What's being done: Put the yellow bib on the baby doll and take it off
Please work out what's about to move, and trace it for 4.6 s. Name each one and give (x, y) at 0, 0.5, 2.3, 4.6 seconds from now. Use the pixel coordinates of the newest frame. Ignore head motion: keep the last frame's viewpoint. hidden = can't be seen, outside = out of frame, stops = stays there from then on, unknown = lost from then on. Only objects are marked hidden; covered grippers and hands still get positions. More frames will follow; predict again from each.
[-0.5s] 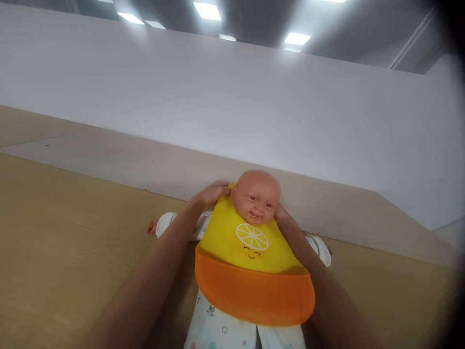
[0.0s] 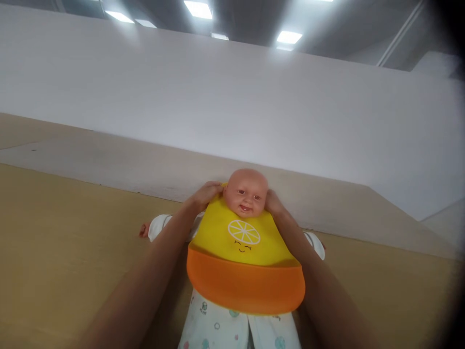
yellow bib with orange pocket: (244, 252) (241, 251) (237, 240) (235, 237)
baby doll in white pajamas: (243, 277) (239, 276) (237, 282) (230, 292)

